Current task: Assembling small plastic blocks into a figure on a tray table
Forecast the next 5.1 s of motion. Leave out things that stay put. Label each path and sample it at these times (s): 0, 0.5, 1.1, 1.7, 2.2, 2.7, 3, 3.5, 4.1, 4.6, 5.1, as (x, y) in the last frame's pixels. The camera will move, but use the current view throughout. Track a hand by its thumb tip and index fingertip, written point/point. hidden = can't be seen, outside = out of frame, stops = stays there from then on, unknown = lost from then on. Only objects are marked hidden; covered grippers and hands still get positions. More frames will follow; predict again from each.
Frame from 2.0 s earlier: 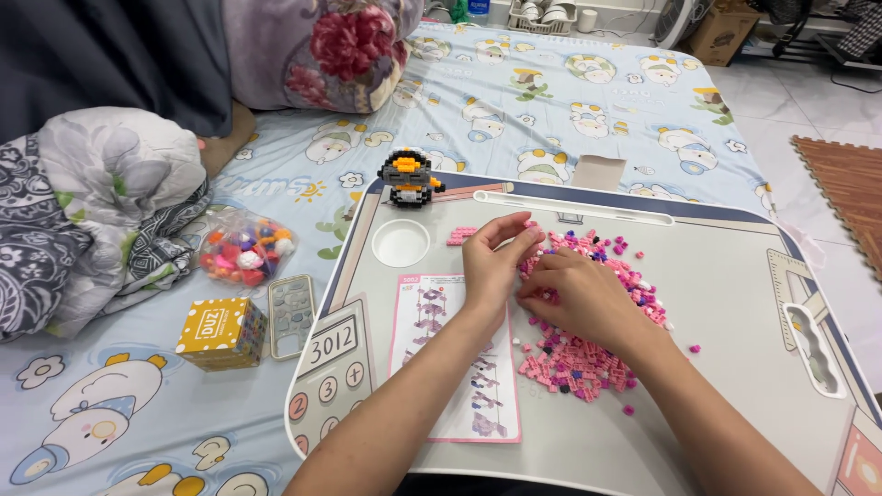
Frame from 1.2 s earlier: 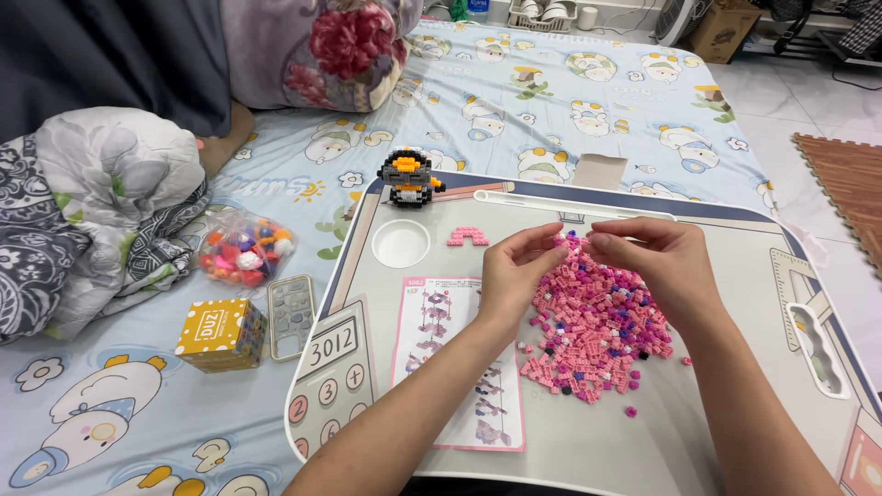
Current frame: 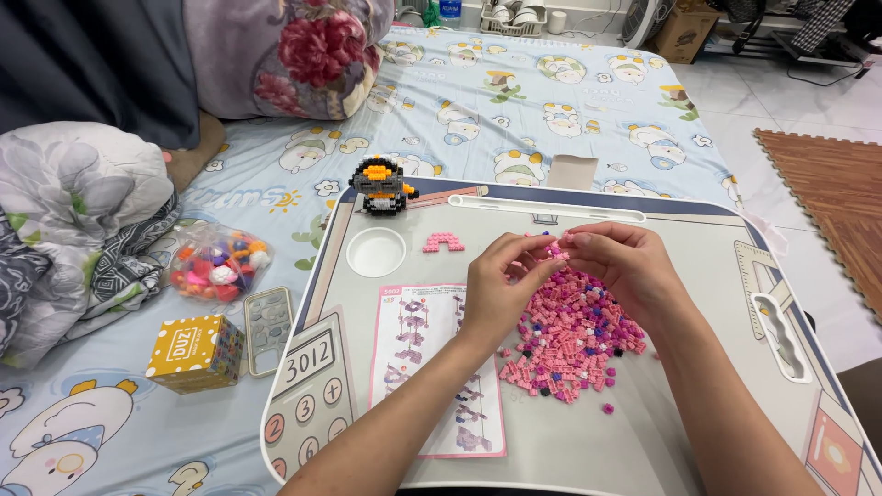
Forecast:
small pink block assembly: (555, 249) (556, 248) (557, 248) (557, 248) (557, 248) (556, 248) (556, 247) (543, 247) (536, 250) (541, 250) (544, 251)
left hand: (563, 261)/(554, 237) (561, 259)/(554, 234) (560, 259)/(556, 236) (560, 260)/(556, 237) (558, 258)/(556, 235) (558, 259)/(557, 235) (556, 259)/(556, 235) (554, 265)/(549, 238) (547, 264)/(543, 249) stops
right hand: (579, 236)/(569, 231) (572, 243)/(563, 244) (571, 243)/(564, 245) (570, 244)/(565, 246) (569, 245)/(564, 246) (571, 247)/(567, 246) (568, 246)/(565, 246) (549, 253)/(547, 242) (543, 258)/(541, 244) (554, 257)/(544, 241) (556, 258)/(551, 252)

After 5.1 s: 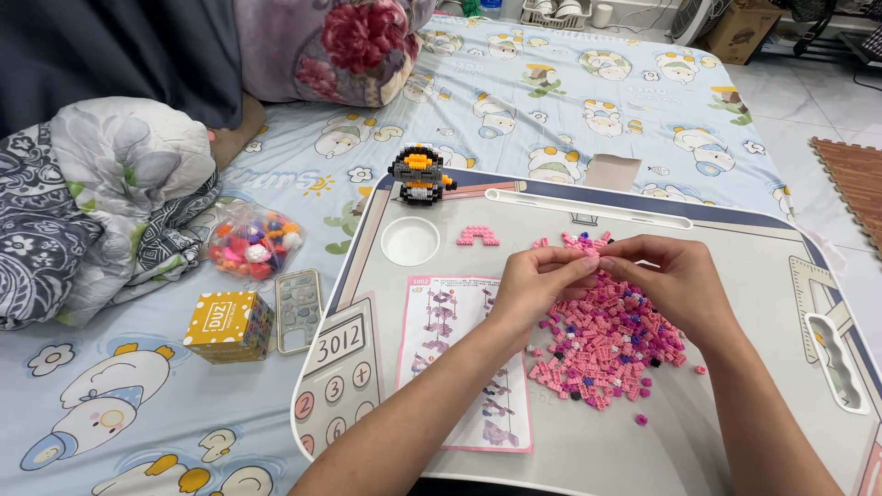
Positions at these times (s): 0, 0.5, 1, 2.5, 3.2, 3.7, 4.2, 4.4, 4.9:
small pink block assembly: (591, 254) (590, 253) (566, 242) (589, 257) (592, 260) (601, 267) (604, 268) stops
left hand: (595, 261)/(594, 257) (593, 260)/(592, 260) (571, 242)/(563, 238) (595, 268)/(589, 259) (602, 271)/(601, 268) (614, 283)/(606, 271) (617, 286)/(608, 266) (618, 289)/(614, 258) (615, 291)/(616, 258)
right hand: (604, 262)/(598, 255) (600, 265)/(597, 256) (562, 299)/(557, 290) (614, 253)/(609, 242) (602, 257)/(596, 250) (610, 258)/(603, 255) (615, 250)/(606, 250) (617, 245)/(612, 239) (625, 247)/(612, 242)

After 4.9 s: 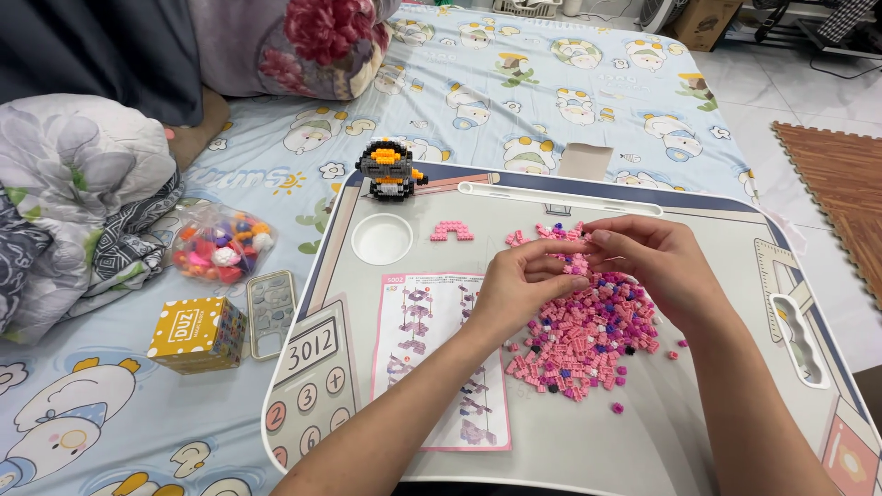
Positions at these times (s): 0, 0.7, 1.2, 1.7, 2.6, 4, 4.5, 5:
left hand: (587, 281)/(587, 248) (584, 279)/(578, 252) (584, 278)/(580, 249) (581, 276)/(577, 244) (576, 269)/(573, 231) (573, 268)/(572, 230) stops
right hand: (596, 237)/(584, 232) (588, 246)/(577, 247) (589, 244)/(578, 246) (590, 252)/(581, 245) (585, 242)/(577, 240) (584, 242)/(577, 239) (583, 242)/(579, 237) (578, 248)/(573, 247)

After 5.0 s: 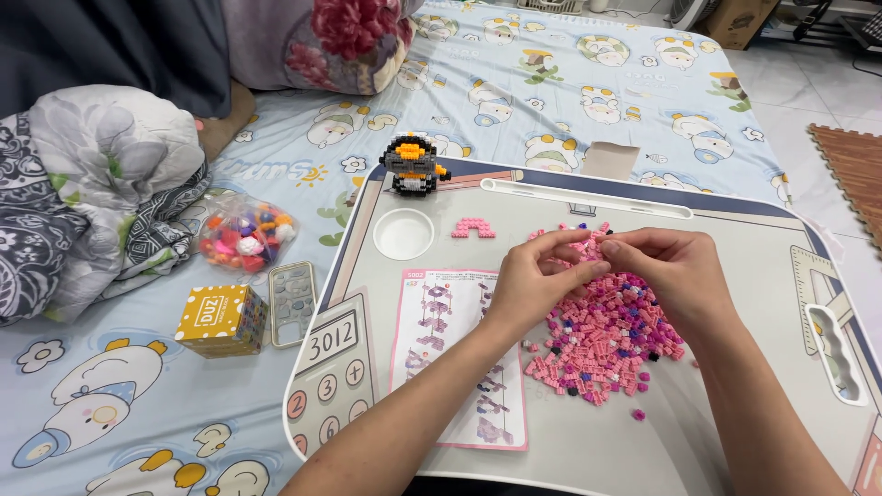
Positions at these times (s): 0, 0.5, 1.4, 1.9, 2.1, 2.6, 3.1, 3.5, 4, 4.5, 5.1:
left hand: (606, 266)/(594, 233) (596, 261)/(592, 246) (584, 257)/(587, 236) (594, 262)/(594, 254) (595, 260)/(592, 254) (599, 262)/(596, 255) stops
right hand: (606, 248)/(601, 247) (606, 246)/(599, 245) (604, 265)/(585, 267) (616, 247)/(613, 238) (615, 241)/(608, 235) (604, 244)/(600, 237) (607, 242)/(602, 240) (607, 244)/(602, 246) (604, 244)/(600, 247) (603, 244)/(599, 244) (604, 248)/(597, 241)

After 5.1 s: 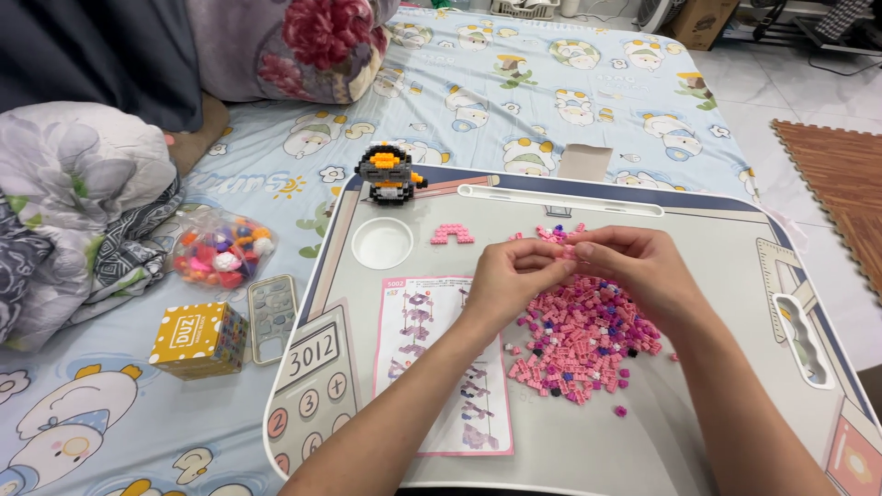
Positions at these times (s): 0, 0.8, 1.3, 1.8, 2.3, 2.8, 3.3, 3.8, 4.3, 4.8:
small pink block assembly: (568, 254) (574, 266) (549, 243) (543, 240) (541, 247) (551, 251) (558, 253) (565, 255) stops
left hand: (573, 267)/(567, 252) (580, 276)/(569, 269) (554, 249)/(549, 238) (543, 245)/(538, 235) (550, 250)/(543, 242) (561, 251)/(552, 259) (565, 257)/(563, 262) (573, 264)/(575, 262) stops
right hand: (575, 249)/(568, 242) (582, 266)/(588, 273) (586, 286)/(584, 292) (514, 359)/(511, 353) (578, 295)/(560, 281) (589, 243)/(582, 228) (583, 247)/(581, 233) (586, 239)/(579, 228) (581, 242)/(576, 234) (583, 246)/(574, 243)

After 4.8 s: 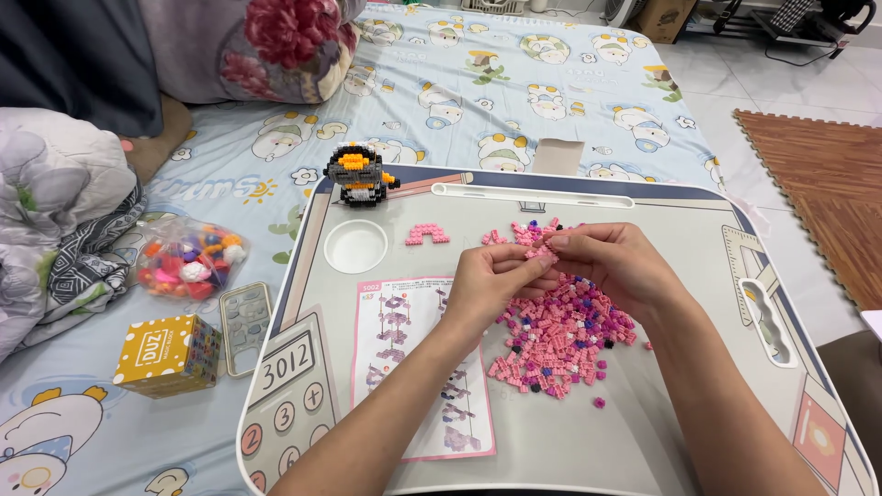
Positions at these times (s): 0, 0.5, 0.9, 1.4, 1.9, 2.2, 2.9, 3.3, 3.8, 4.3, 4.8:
right hand: (556, 240)/(547, 238) (554, 242)/(547, 239) (550, 243)/(545, 234) (548, 241)/(544, 230) (548, 251)/(542, 240) (546, 249)/(540, 242) (546, 249)/(541, 242) (546, 249)/(542, 242) (547, 254)/(537, 244) (553, 247)/(538, 227) (547, 265)/(536, 260)

